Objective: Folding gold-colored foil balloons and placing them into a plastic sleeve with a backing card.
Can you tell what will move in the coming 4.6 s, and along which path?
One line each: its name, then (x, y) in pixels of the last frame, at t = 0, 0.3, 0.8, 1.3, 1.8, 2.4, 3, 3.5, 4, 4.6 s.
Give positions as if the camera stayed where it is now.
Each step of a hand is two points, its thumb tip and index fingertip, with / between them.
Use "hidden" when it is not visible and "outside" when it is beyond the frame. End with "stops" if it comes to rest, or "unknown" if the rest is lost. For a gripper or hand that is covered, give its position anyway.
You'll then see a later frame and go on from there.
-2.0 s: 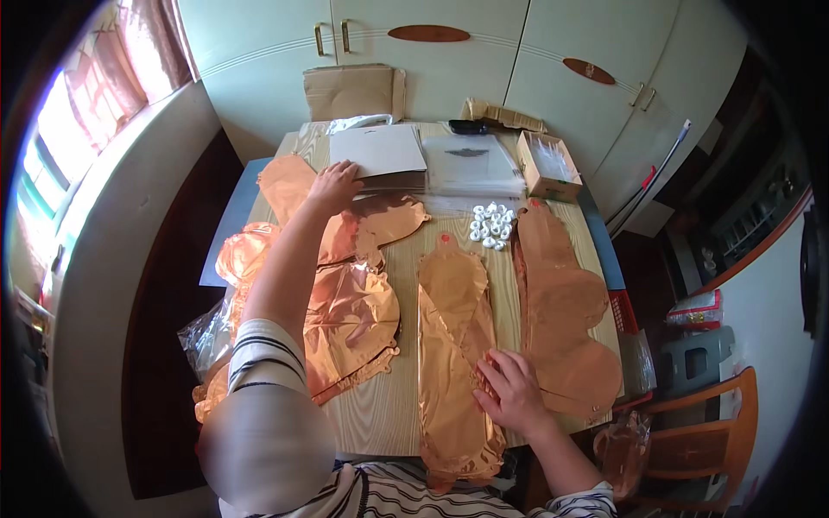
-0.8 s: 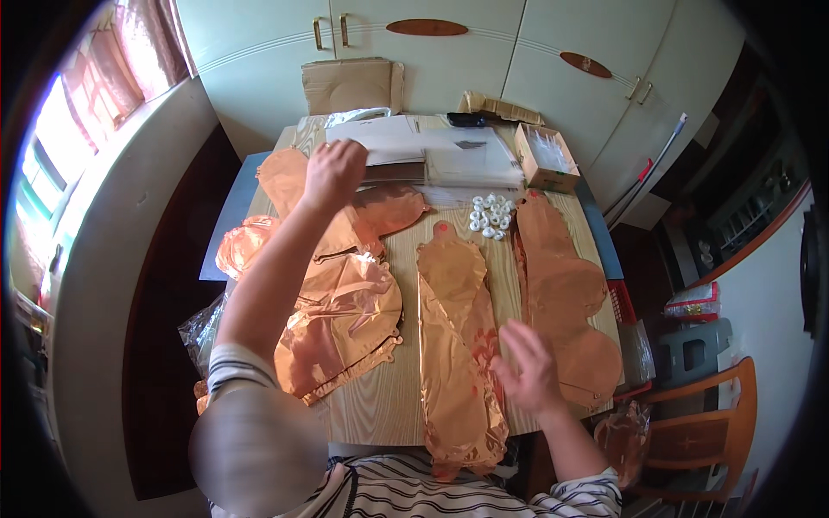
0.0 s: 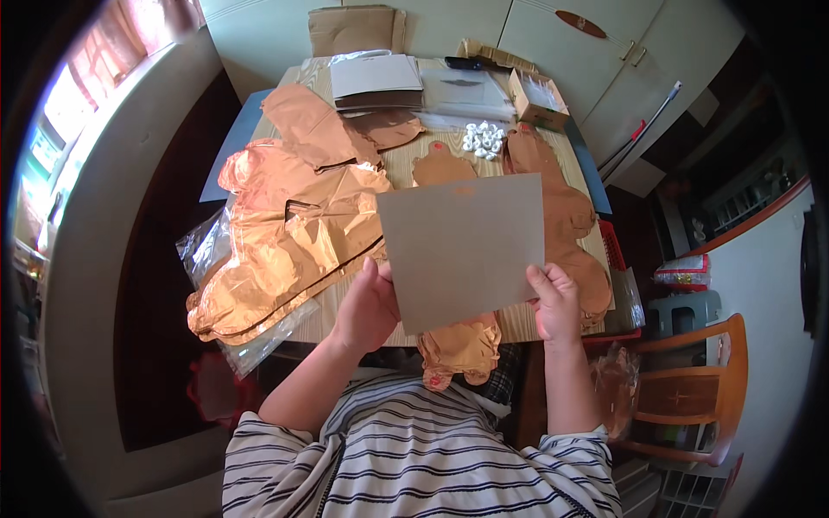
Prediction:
backing card with FALL print and gray back: (464, 251) (469, 251) (462, 266) (456, 279) (454, 285) (450, 292) (451, 304) (475, 294) (449, 318) (437, 313)
bunch of gold foil balloons: (456, 330) (456, 330) (456, 330) (456, 330) (453, 341) (443, 346) (450, 313) (484, 254) (461, 301) (446, 298)
left hand: (393, 260)/(422, 264) (407, 262)/(417, 271) (444, 356)/(447, 315) (402, 369)/(420, 336) (402, 346)/(419, 314) (404, 338)/(406, 327) (406, 353)/(400, 353) (461, 374)/(478, 353) (424, 368)/(441, 351) (410, 370)/(427, 360)
right hand: (532, 267)/(525, 270) (536, 302)/(521, 278) (554, 279)/(554, 262) (496, 335)/(477, 311) (486, 355)/(481, 343) (480, 338)/(486, 329) (460, 351)/(459, 334) (514, 321)/(506, 314) (487, 359)/(493, 360) (470, 353)/(467, 339)

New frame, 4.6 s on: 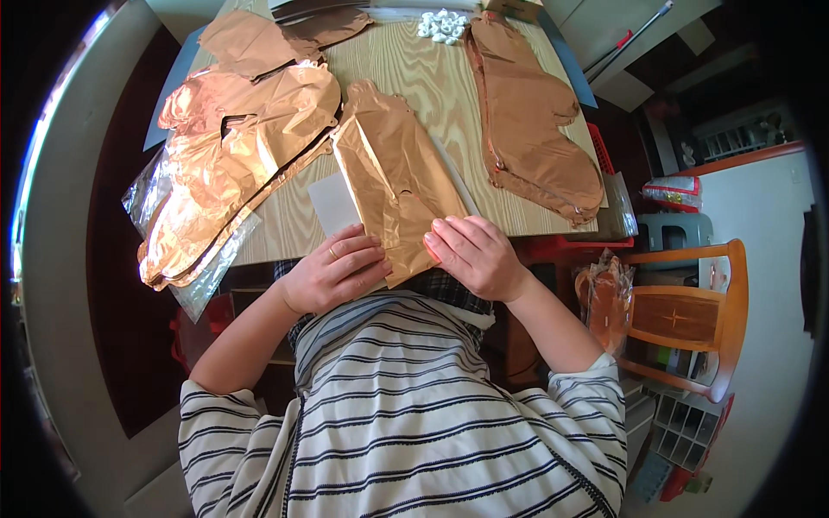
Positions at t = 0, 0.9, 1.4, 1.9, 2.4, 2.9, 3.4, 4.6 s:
backing card with FALL print and gray back: (392, 207) (413, 193) (404, 197) (399, 194) (399, 196) (400, 194) (401, 194) (396, 188)
bunch of gold foil balloons: (398, 184) (426, 167) (416, 171) (412, 167) stops
left hand: (370, 280)/(387, 266) (383, 259)/(399, 237) (372, 265)/(381, 255) (374, 263)/(378, 253) (368, 262)/(375, 246) (357, 252)/(370, 246) (373, 259)/(380, 251) (360, 254)/(366, 243)
right hand: (440, 254)/(433, 237) (453, 240)/(450, 217) (442, 246)/(437, 224) (437, 243)/(433, 221) (425, 251)/(421, 225) (418, 245)/(411, 226) (419, 251)/(409, 227) (460, 231)/(459, 215)

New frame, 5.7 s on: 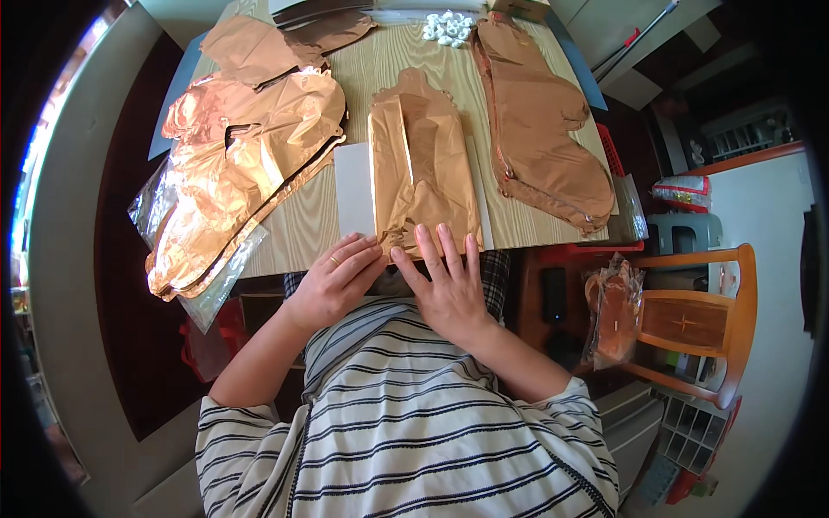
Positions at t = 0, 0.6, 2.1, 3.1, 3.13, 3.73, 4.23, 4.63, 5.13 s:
backing card with FALL print and gray back: (411, 197) (411, 197) (489, 144) (402, 239) stops
left hand: (363, 282)/(382, 257) (407, 182)/(415, 135) (401, 261)/(416, 224) (434, 286)/(420, 219) (428, 284)/(416, 220) (376, 238)/(382, 206) (370, 224)/(381, 198) (387, 232)/(383, 195) (446, 238)/(474, 207)
right hand: (420, 282)/(395, 249) (426, 280)/(392, 249) (515, 164)/(509, 173) (476, 263)/(475, 234) (468, 268)/(462, 238) (440, 281)/(421, 252) (419, 287)/(412, 257) (411, 305)/(392, 264) (414, 297)/(390, 266)

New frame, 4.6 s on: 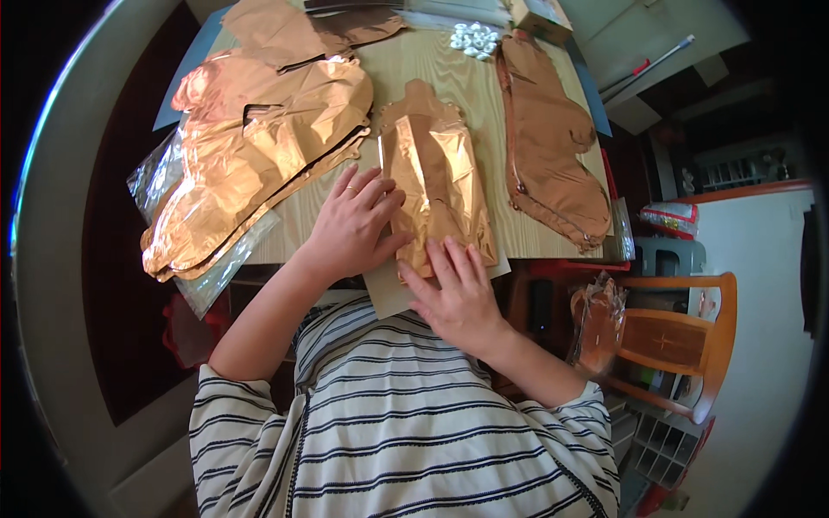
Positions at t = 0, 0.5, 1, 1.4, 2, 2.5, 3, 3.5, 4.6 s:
backing card with FALL print and gray back: (430, 246) (430, 246) (430, 246) (430, 246) (430, 246) (430, 246) (427, 223) (432, 243) (435, 316)
bunch of gold foil balloons: (435, 184) (433, 177) (439, 170) (439, 170) (439, 170) (439, 170) (434, 175) (430, 199) (438, 269)
left hand: (401, 231)/(401, 195) (457, 243)/(486, 216) (444, 193)/(470, 167) (448, 198)/(478, 177) (432, 154)/(451, 112) (370, 280)/(364, 248) (379, 272)/(393, 279) (384, 289)/(396, 288) (375, 296)/(381, 257)
right hand: (415, 304)/(404, 263) (419, 297)/(400, 264) (419, 274)/(407, 236) (425, 293)/(428, 239) (447, 273)/(430, 236) (425, 289)/(429, 241) (403, 247)/(403, 195) (398, 279)/(397, 224) (482, 298)/(482, 267)

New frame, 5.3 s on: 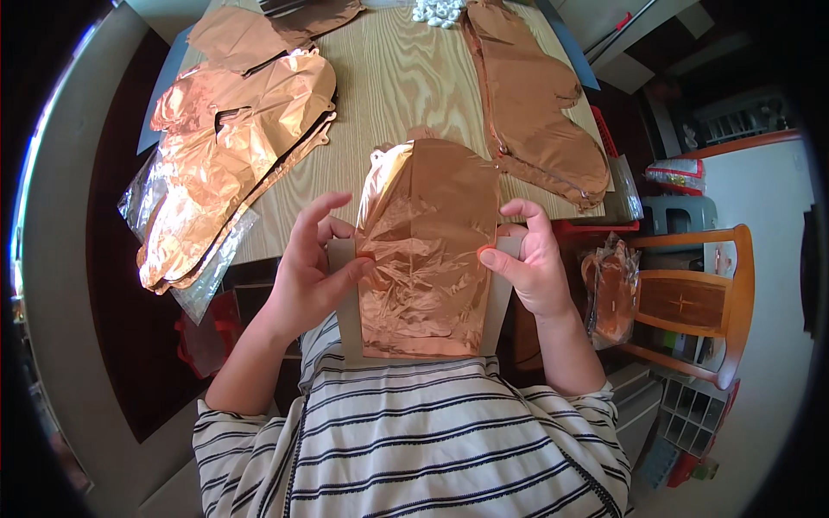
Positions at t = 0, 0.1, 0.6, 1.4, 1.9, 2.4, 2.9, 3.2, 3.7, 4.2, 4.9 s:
backing card with FALL print and gray back: (425, 300) (424, 301) (422, 310) (419, 301) (419, 218) (416, 212) (411, 212) (408, 218) (417, 219) (417, 217) (422, 213)
bunch of gold foil balloons: (425, 251) (426, 251) (424, 282) (421, 288) (417, 201) (417, 198) (414, 203) (412, 207) (415, 209) (414, 208) (418, 202)
left hand: (366, 265)/(342, 191) (361, 264)/(348, 203) (363, 279)/(371, 254) (367, 242)/(353, 245) (414, 186)/(399, 130) (429, 203)/(425, 139) (417, 175)/(412, 142) (418, 154)/(405, 150) (422, 160)/(402, 159) (412, 159)/(400, 162) (418, 140)/(396, 144)
right hand: (484, 251)/(498, 209) (486, 250)/(503, 212) (490, 263)/(481, 244) (475, 229)/(473, 231) (452, 150)/(456, 153) (491, 233)/(509, 249) (460, 244)/(458, 240) (462, 246)/(461, 240) (469, 244)/(471, 241) stops

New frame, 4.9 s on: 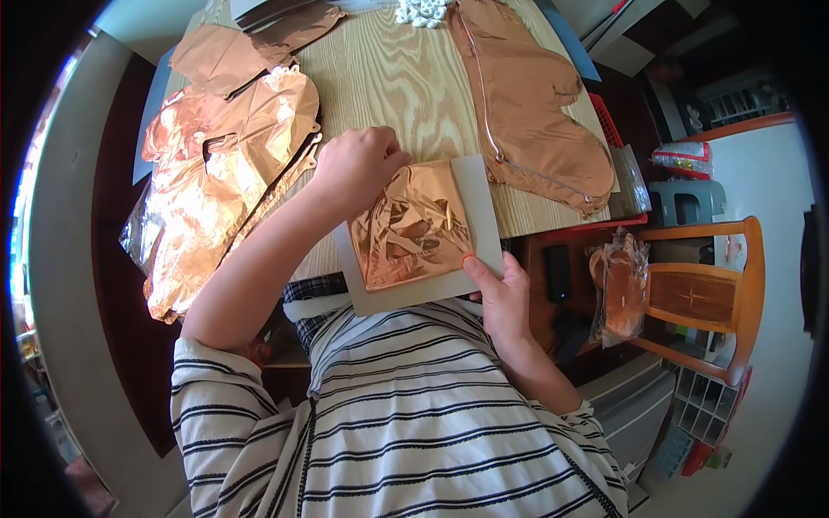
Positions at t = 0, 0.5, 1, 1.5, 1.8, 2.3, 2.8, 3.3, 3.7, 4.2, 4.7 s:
backing card with FALL print and gray back: (417, 233) (416, 231) (420, 223) (414, 212) (400, 213) (400, 213) (400, 213) (400, 213) (400, 213) (400, 213) (394, 208)
bunch of gold foil balloons: (411, 227) (410, 223) (415, 213) (403, 202) (387, 200) stops
left hand: (409, 155)/(387, 160) (401, 165)/(385, 178) (396, 163)/(363, 154) (411, 210)/(395, 158) (410, 228)/(386, 158) (405, 229)/(387, 159) (388, 231)/(356, 162) (412, 226)/(380, 162) (409, 219)/(367, 158) (415, 211)/(383, 157) (415, 200)/(382, 148)
right hand: (469, 256)/(472, 256) (471, 255)/(474, 253) (470, 244)/(473, 244) (465, 233)/(472, 238) (477, 229)/(509, 228) (394, 201)/(413, 145) (401, 203)/(419, 145) (401, 204)/(417, 146) (401, 202)/(417, 145) (489, 228)/(497, 227) (470, 237)/(455, 233)

